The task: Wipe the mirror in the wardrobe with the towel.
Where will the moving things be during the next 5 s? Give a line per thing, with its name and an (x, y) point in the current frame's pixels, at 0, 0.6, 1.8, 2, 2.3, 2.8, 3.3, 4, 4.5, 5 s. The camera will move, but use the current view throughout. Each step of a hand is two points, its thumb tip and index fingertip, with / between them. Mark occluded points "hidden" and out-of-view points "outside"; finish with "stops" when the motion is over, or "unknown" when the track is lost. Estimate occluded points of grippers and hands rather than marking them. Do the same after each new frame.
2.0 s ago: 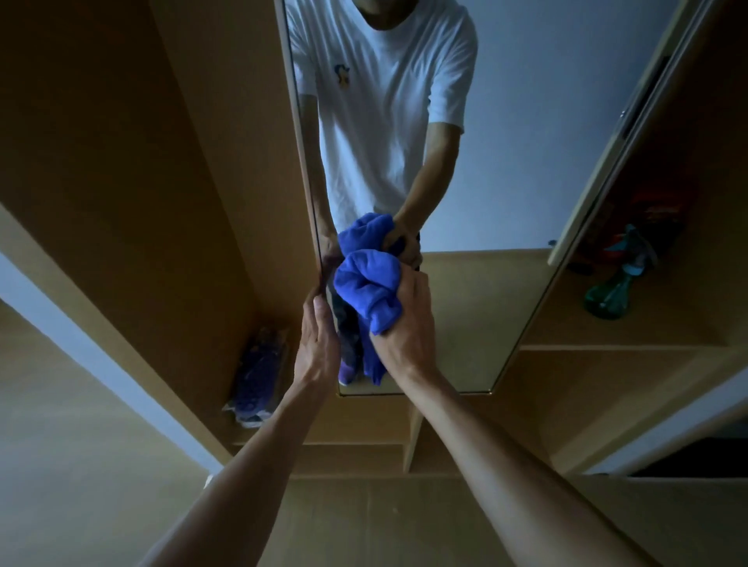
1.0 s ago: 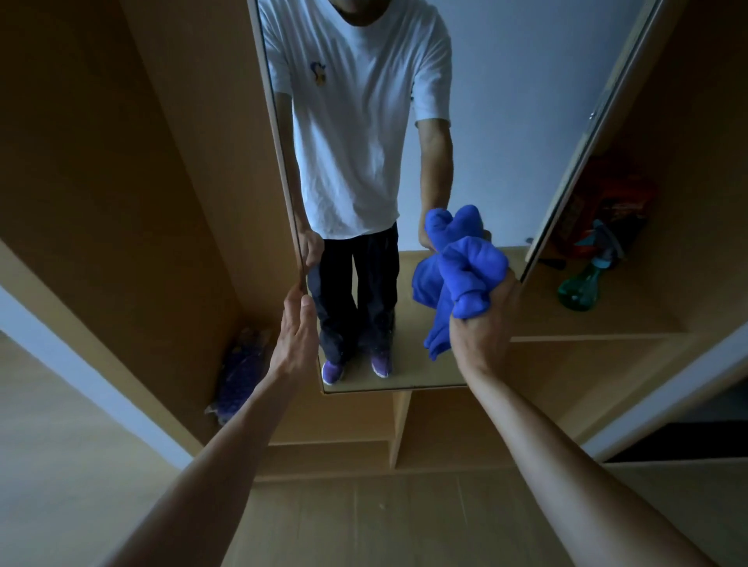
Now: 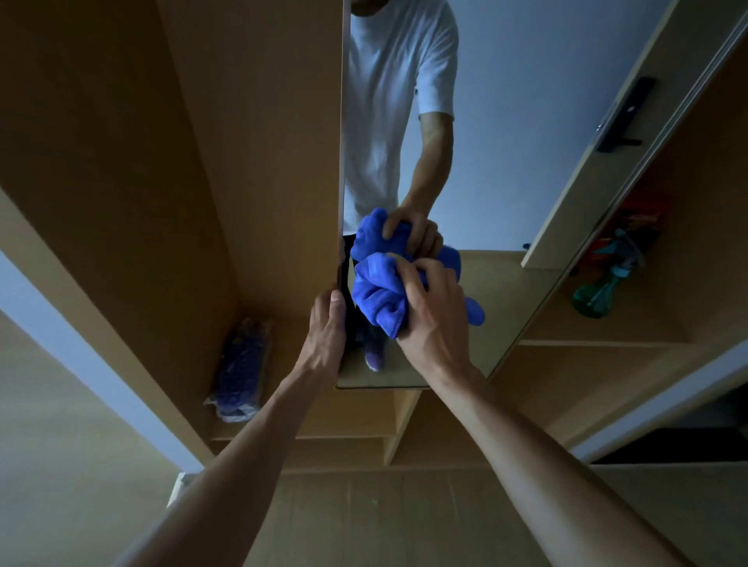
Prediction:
blue towel: (395, 293) (393, 309) (381, 315) (378, 319) (366, 349) (366, 352) (371, 336) (423, 300) (423, 362) (460, 305)
left hand: (337, 289)/(348, 290) (340, 300)/(337, 289) (338, 334)/(355, 345) (333, 333)/(352, 324) (326, 328)/(351, 325) (325, 334)/(357, 330) (326, 338)/(353, 330) (364, 338)/(341, 311) (364, 337)/(336, 312) (369, 344)/(331, 316)
right hand: (392, 304)/(397, 262) (396, 317)/(388, 277) (380, 321)/(386, 298) (375, 325)/(380, 304) (363, 354)/(355, 331) (368, 356)/(359, 336) (376, 342)/(370, 320) (427, 305)/(428, 283) (427, 359)/(418, 346) (464, 312)/(473, 293)

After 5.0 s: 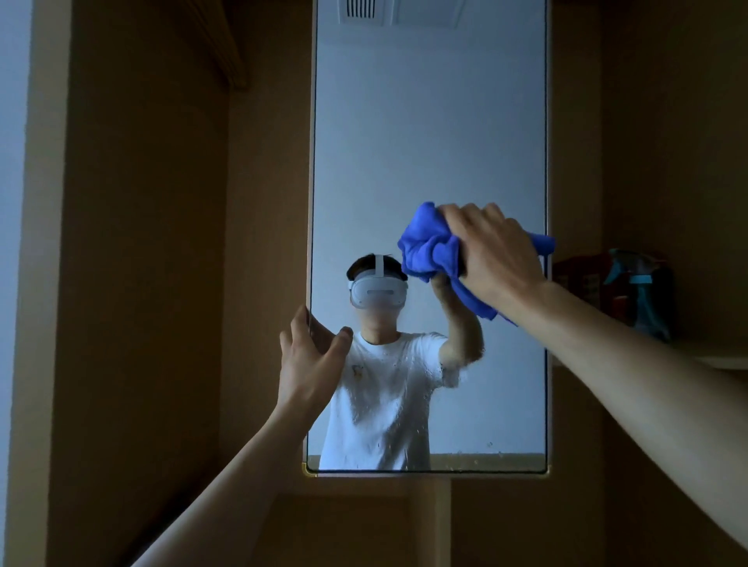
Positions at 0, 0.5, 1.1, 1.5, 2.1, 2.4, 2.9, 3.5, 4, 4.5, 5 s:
blue towel: (442, 246) (456, 334) (496, 253) (498, 321) (537, 274) (528, 272) (433, 278) (323, 287) (482, 254) (539, 263) (427, 306)
left hand: (346, 329)/(304, 303) (358, 336)/(301, 306) (360, 343)/(305, 317) (361, 342)/(302, 316) (357, 315)/(304, 287) (355, 306)/(306, 276) (323, 304)/(308, 275) (295, 290)/(324, 290) (318, 300)/(305, 276) (305, 312)/(305, 293) (299, 332)/(313, 332)
right hand: (449, 254)/(449, 222) (460, 330)/(449, 306) (505, 256)/(502, 230) (510, 333)/(506, 298) (542, 264)/(567, 256) (537, 272)/(565, 257) (436, 287)/(461, 248) (336, 289)/(351, 266) (485, 254)/(512, 225) (535, 265)/(571, 260) (430, 317)/(449, 285)

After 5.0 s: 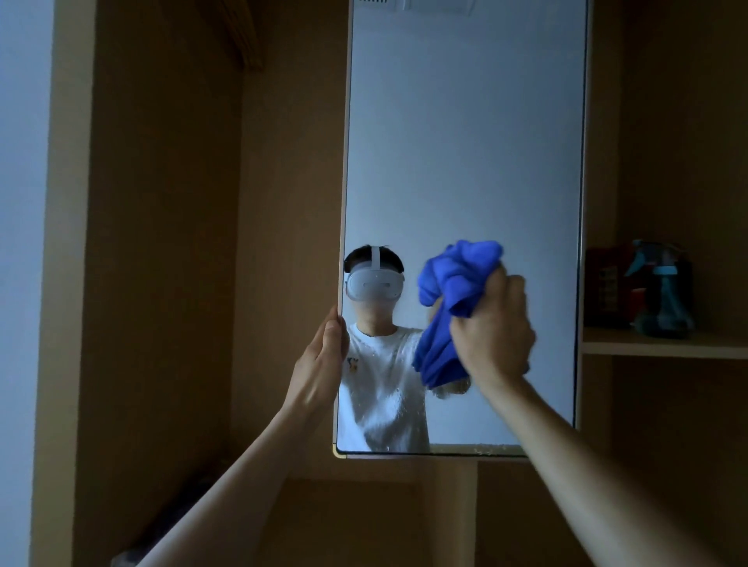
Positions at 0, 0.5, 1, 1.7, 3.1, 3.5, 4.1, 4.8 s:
blue towel: (460, 290) (372, 306) (363, 385) (397, 322) (449, 428) (467, 428) (509, 412) (550, 356)
left hand: (332, 313)/(342, 315) (310, 323)/(345, 320) (308, 339)/(349, 348) (321, 348)/(349, 354) (375, 383)/(361, 387) (382, 391)/(331, 372) (397, 397)/(333, 363) (390, 409)/(332, 363)
right hand: (464, 301)/(484, 270) (376, 308)/(370, 277) (371, 396)/(359, 351) (408, 324)/(401, 293) (458, 435)/(427, 397) (465, 426)/(442, 395) (515, 416)/(495, 382) (557, 353)/(544, 319)

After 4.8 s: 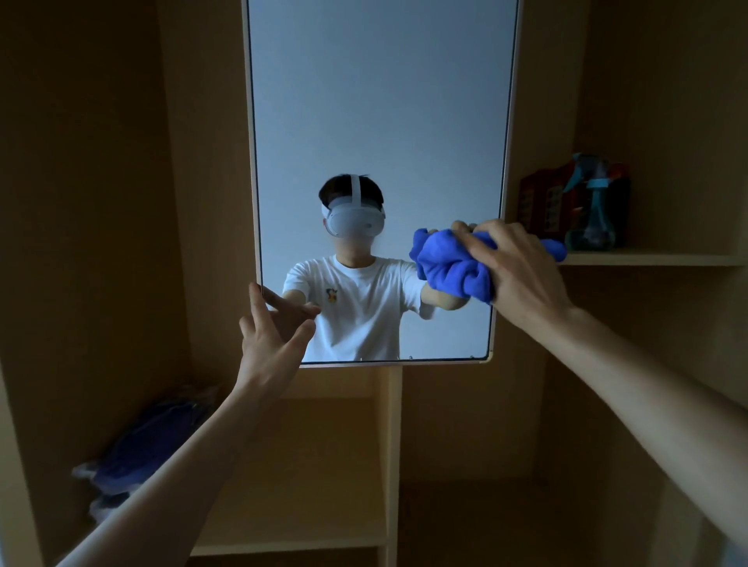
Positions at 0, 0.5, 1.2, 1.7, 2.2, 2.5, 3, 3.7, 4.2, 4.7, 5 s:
blue towel: (462, 264) (450, 366) (353, 369) (463, 308) (465, 303) (375, 306) (270, 322) (470, 291) (388, 312) (276, 338) (278, 340)
left hand: (311, 321)/(253, 280) (308, 326)/(252, 284) (299, 320)/(250, 285) (290, 308)/(256, 285) (272, 307)/(256, 285) (253, 305)/(255, 285) (222, 295)/(275, 305) (252, 303)/(264, 297) (238, 298)/(261, 308) (225, 295)/(271, 303) (218, 292)/(271, 303)
right hand: (467, 260)/(460, 229) (454, 372)/(447, 336) (353, 378)/(348, 334) (466, 313)/(475, 292) (462, 304)/(490, 303) (370, 313)/(396, 297) (269, 313)/(298, 284) (466, 288)/(476, 290) (386, 307)/(406, 292) (280, 357)/(300, 308) (275, 351)/(285, 308)

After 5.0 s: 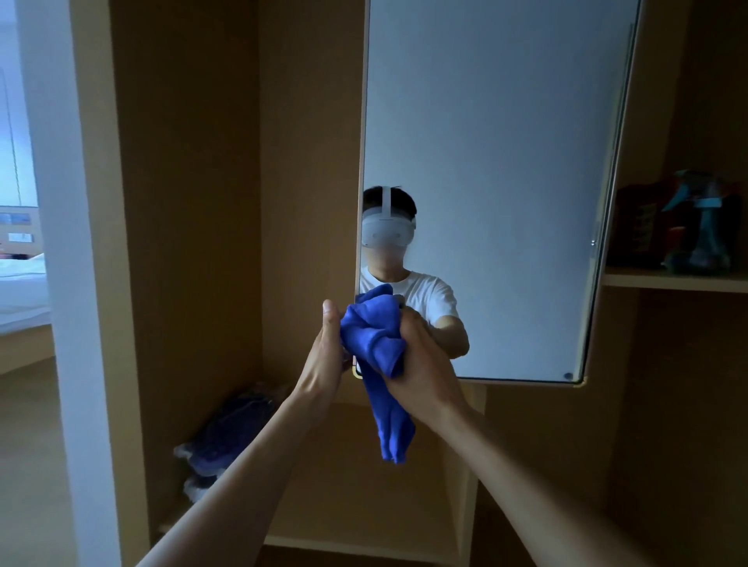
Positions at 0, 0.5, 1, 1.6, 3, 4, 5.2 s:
blue towel: (378, 348) (416, 246) outside outside outside outside (406, 160)
left hand: (329, 300)/(370, 312) (362, 210)/(373, 223) outside outside outside outside (334, 136)/(369, 150)
right hand: (375, 359)/(385, 318) (410, 249)/(419, 227) outside outside outside outside (390, 167)/(382, 146)

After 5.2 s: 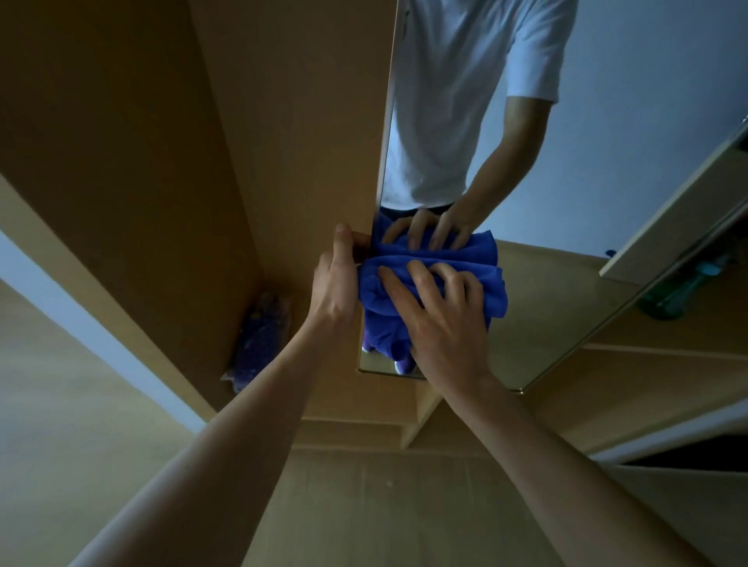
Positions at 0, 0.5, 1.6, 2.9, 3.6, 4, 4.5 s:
blue towel: (421, 299) (403, 359) (427, 406) hidden hidden hidden hidden
left hand: (336, 226)/(380, 250) (343, 293)/(374, 311) (368, 307)/(378, 317) unknown
right hand: (403, 298)/(396, 266) (388, 364)/(382, 335) (433, 418)/(413, 383) unknown

